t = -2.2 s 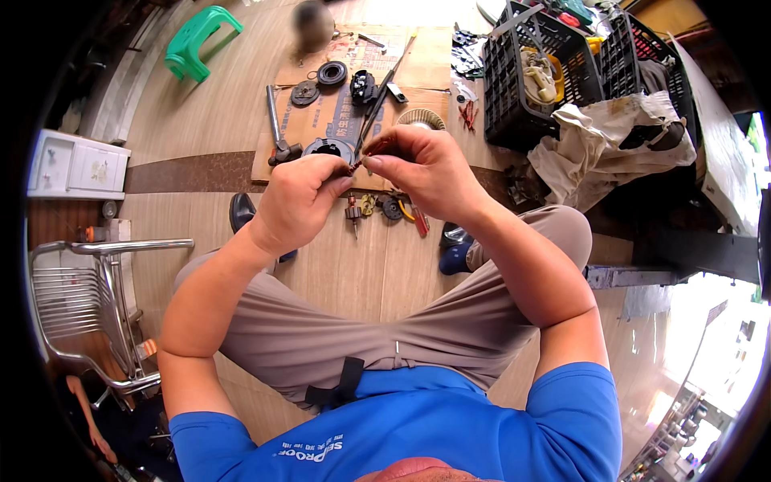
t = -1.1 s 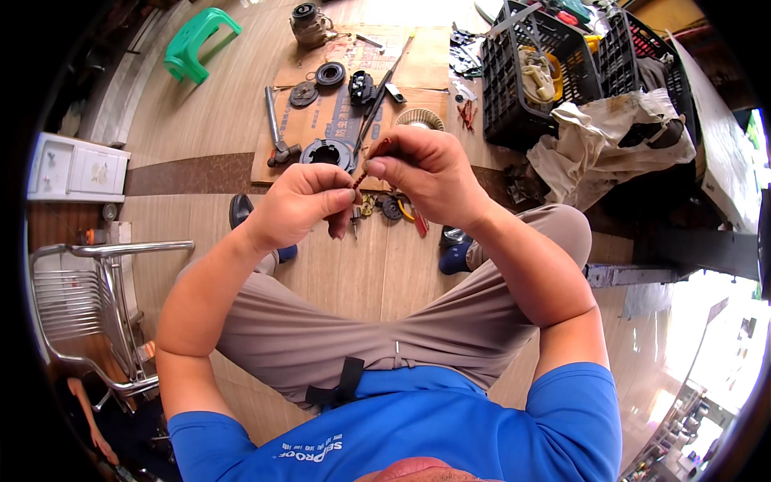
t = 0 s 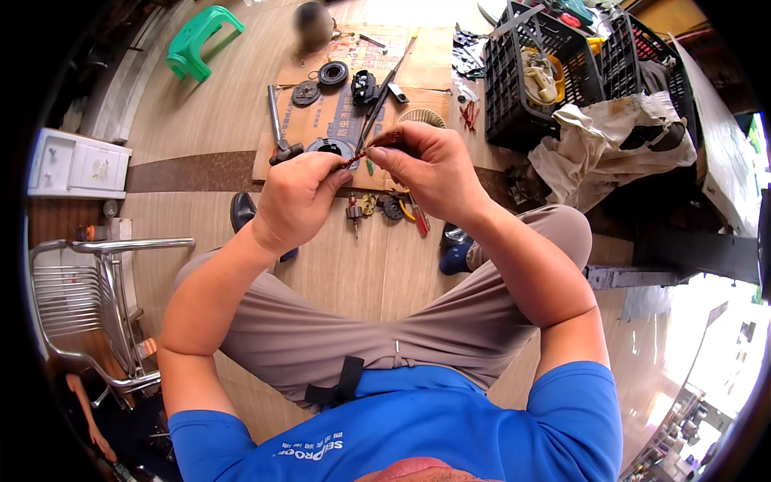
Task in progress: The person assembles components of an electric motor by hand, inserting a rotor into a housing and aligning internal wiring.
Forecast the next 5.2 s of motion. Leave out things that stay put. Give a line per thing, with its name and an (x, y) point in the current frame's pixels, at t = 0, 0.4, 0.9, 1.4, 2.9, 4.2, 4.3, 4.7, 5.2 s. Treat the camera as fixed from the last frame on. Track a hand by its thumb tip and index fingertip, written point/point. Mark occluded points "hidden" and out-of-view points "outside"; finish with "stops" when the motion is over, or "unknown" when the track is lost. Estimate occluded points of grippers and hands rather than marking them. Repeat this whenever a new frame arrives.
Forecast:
twisted copper wire strand: (357, 157) (365, 177) (357, 169) (360, 188) (354, 156) (361, 161) stops
left hand: (344, 173)/(344, 160) (356, 199)/(362, 207) (351, 189)/(349, 175) (343, 204)/(347, 209) (337, 167)/(333, 160) (340, 169)/(337, 158) (340, 169)/(335, 162) (344, 171)/(340, 188) (342, 174)/(337, 167)
right hand: (374, 152)/(371, 150) (376, 167)/(372, 162) (373, 158)/(373, 154) (375, 179)/(374, 169) (371, 168)/(366, 151) (370, 170)/(368, 166) (368, 170)/(363, 165) (373, 173)/(373, 163) (373, 174)/(377, 163)

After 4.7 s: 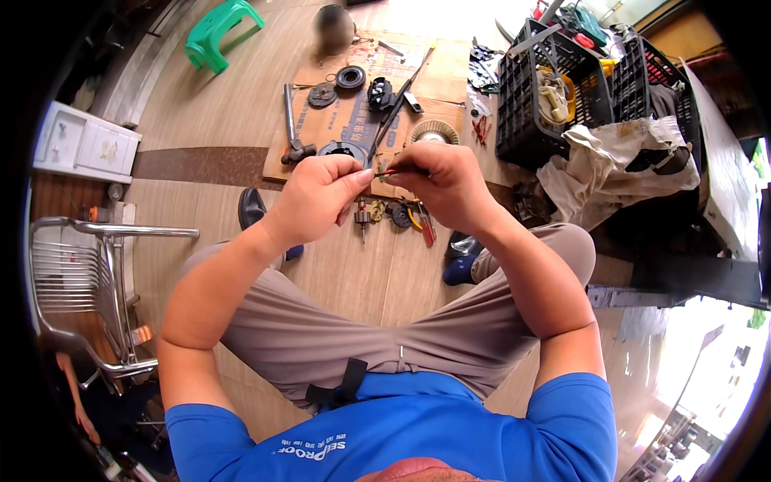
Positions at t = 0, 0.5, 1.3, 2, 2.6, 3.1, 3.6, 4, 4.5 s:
twisted copper wire strand: (385, 174) (382, 170) (380, 181) (383, 181) (381, 186) (374, 196) (374, 186) (367, 188) (366, 199)
left hand: (365, 175)/(360, 192) (363, 178)/(359, 171) (361, 185)/(361, 179) (367, 186)/(361, 188) (366, 187)/(349, 191) (363, 195)/(345, 197) (356, 187)/(349, 190) (345, 195)/(344, 195) (336, 212)/(346, 212)
right hand: (393, 179)/(393, 170) (393, 180)/(397, 171) (392, 187)/(404, 187) (396, 186)/(405, 183) (387, 196)/(405, 193) (403, 204)/(404, 197) (397, 198)/(401, 193) (404, 196)/(405, 190) (400, 211)/(405, 202)

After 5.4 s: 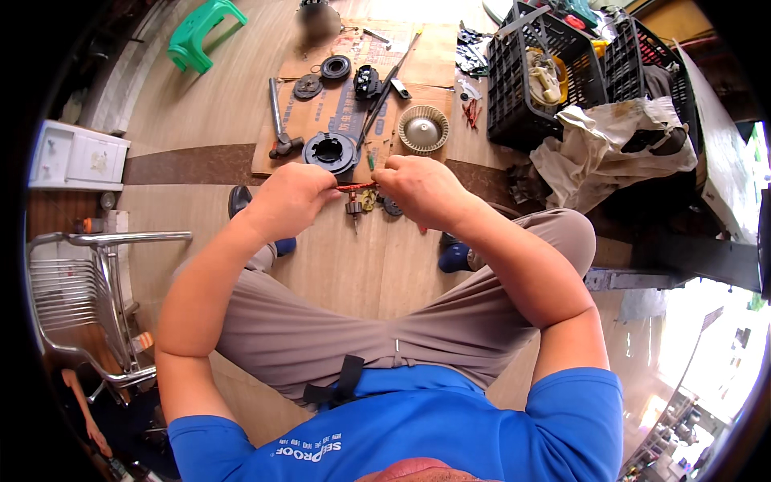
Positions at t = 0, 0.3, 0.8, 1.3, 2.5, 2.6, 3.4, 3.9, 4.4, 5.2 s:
twisted copper wire strand: (354, 187) (382, 179) (487, 148) hidden hidden hidden hidden hidden hidden hidden
bundle of copper wires: (470, 113) (470, 113) (470, 113) (472, 112) (472, 107) (472, 107) (469, 110) (470, 122) (457, 114) (368, 68)
left hand: (338, 196)/(325, 194) (336, 184)/(334, 162) (329, 205)/(325, 184) (321, 209)/(321, 188) (322, 208)/(324, 185) (322, 208)/(324, 185) (322, 208)/(323, 187) (322, 208)/(322, 188) (323, 208)/(324, 187) (297, 127)/(334, 133)
right hand: (395, 190)/(390, 187) (400, 187)/(398, 184) (480, 141)/(484, 141) (476, 119)/(482, 121) (470, 117)/(480, 117) (471, 117)/(480, 117) (466, 119)/(480, 119) (470, 119)/(468, 120) (455, 118)/(460, 121) (374, 51)/(366, 47)

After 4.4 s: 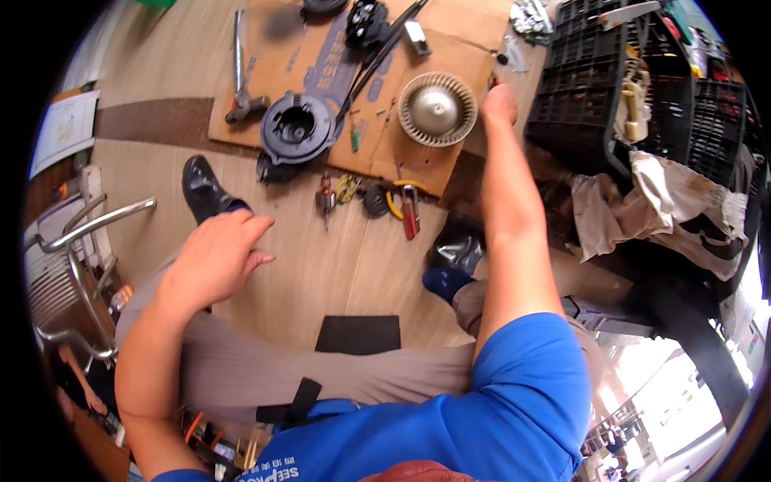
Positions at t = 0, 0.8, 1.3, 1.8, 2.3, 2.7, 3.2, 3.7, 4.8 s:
bundle of copper wires: (494, 84) (300, 68) (388, 372) (274, 340) (327, 299) (332, 291) (296, 307) (315, 288) (370, 249)
left hand: (262, 259)/(264, 226) (186, 191)/(252, 188) (295, 218)/(352, 217) (227, 227)/(301, 215) (223, 230)/(287, 224) (209, 241)/(256, 221) (316, 296)/(297, 268) (304, 286)/(296, 253) (181, 179)/(178, 133)
right hand: (489, 85)/(495, 90) (302, 27)/(283, 15) (293, 336)/(300, 288) (247, 303)/(248, 266) (478, 173)/(324, 184) (470, 165)/(331, 187) (405, 189)/(302, 203) (311, 218)/(291, 220) (479, 140)/(412, 155)

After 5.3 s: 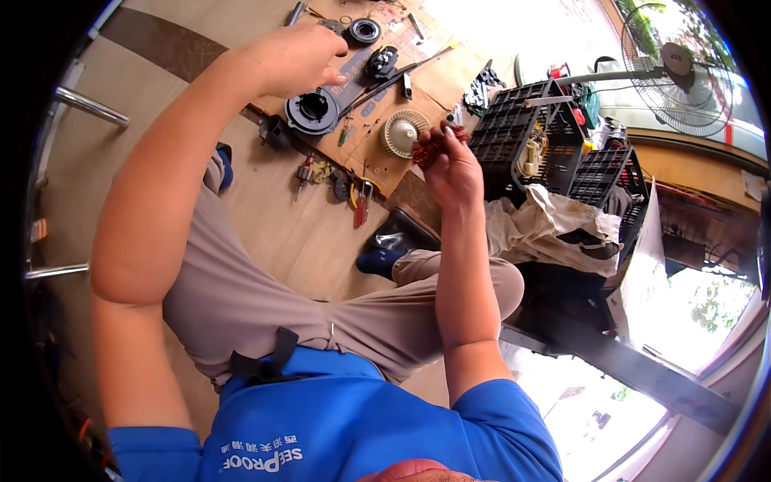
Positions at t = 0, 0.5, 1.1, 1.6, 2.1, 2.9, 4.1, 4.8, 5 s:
bundle of copper wires: (438, 145) (435, 177) (460, 139) (457, 133) (454, 141) stops
motor rotor with shaft: (305, 174) (305, 174) (305, 174) (305, 174) (305, 174) (305, 174) (312, 146) (420, 105) (410, 98)
left hand: (336, 79)/(336, 55) (338, 108)/(342, 81) (292, 132)/(320, 95) (304, 122)/(330, 91) (316, 113)/(333, 87) (343, 82)/(333, 67) (337, 78)/(334, 51) (412, 81)/(401, 101) (400, 80)/(391, 101)
right hand: (447, 131)/(441, 128) (434, 168)/(434, 169) (454, 141)/(454, 142) (453, 137)/(458, 143) (443, 167)/(448, 171) (331, 199)/(336, 199) (313, 151)/(313, 141) (462, 110)/(416, 99) (447, 100)/(403, 101)

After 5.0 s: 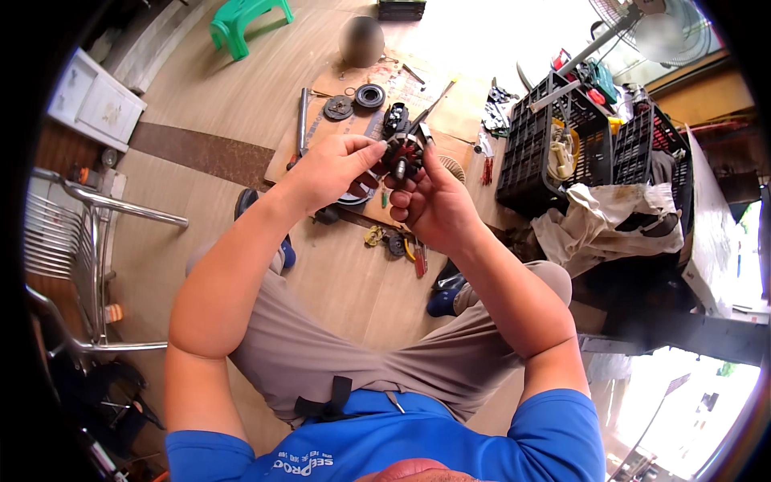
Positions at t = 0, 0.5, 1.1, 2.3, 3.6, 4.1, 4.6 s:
motor rotor with shaft: (404, 155) (382, 159) (327, 121) hidden (325, 104) (374, 159) (362, 160)
yellow-handled pliers: (411, 243) (411, 243) (411, 243) (417, 240) (420, 188) (417, 145) (406, 141)
left hand: (384, 146)/(389, 164) (371, 132)/(386, 156) (322, 87)/(337, 90) (284, 70)/(298, 71) (332, 103)/(336, 102) (369, 151)/(385, 143) (318, 114)/(375, 133)
right hand: (435, 145)/(397, 161) (382, 168)/(384, 153) (431, 211)/(437, 207) (431, 241)/(436, 241) (417, 183)/(416, 178) (433, 141)/(426, 137) (425, 136)/(415, 136)

